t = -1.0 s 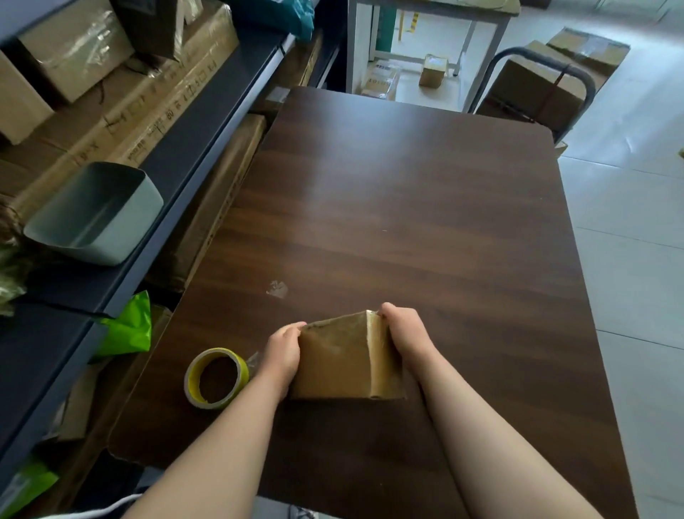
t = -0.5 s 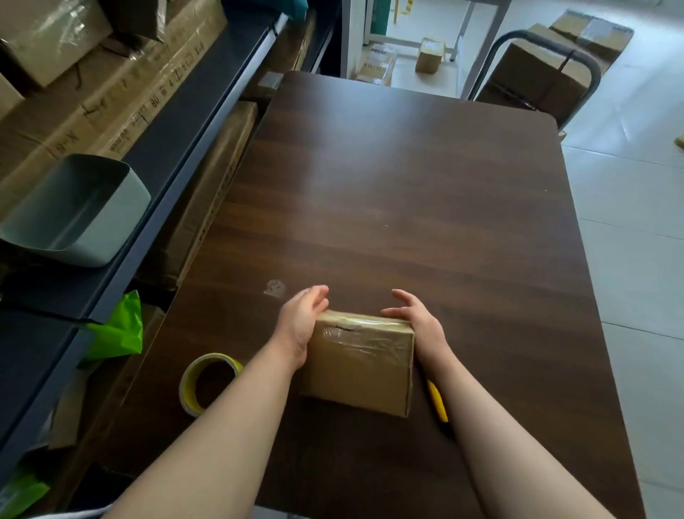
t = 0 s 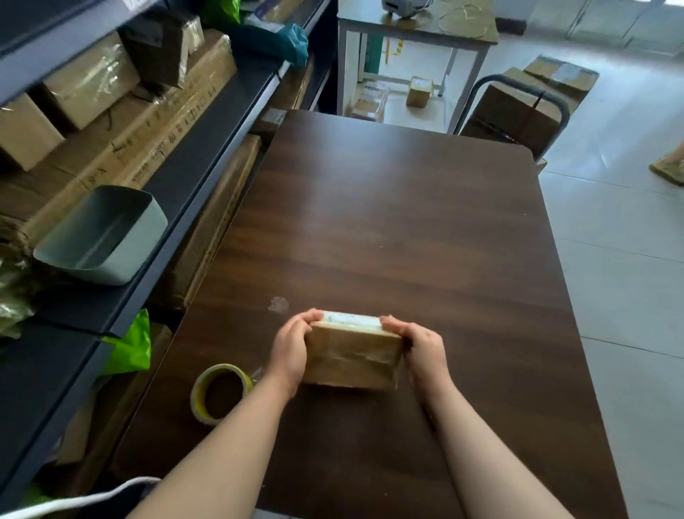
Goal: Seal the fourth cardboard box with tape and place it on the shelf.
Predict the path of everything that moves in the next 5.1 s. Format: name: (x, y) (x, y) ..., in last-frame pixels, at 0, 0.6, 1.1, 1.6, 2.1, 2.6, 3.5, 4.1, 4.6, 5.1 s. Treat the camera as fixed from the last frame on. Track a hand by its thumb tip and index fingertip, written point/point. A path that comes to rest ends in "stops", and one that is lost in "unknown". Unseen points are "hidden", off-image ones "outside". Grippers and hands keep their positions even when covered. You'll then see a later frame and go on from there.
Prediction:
small taped cardboard box with white label: (352, 351) (356, 376) (355, 377) (360, 378) (348, 361) (324, 325) hidden hidden hidden hidden
left hand: (307, 324)/(326, 312) (347, 346)/(325, 318) (345, 351)/(328, 321) (332, 351)/(311, 330) (301, 357)/(284, 357) (291, 341)/(307, 339) unknown
right hand: (388, 332)/(378, 324) (367, 346)/(378, 317) (366, 350)/(369, 328) (390, 362)/(400, 335) (381, 361)/(387, 354) (361, 332)/(353, 316) unknown

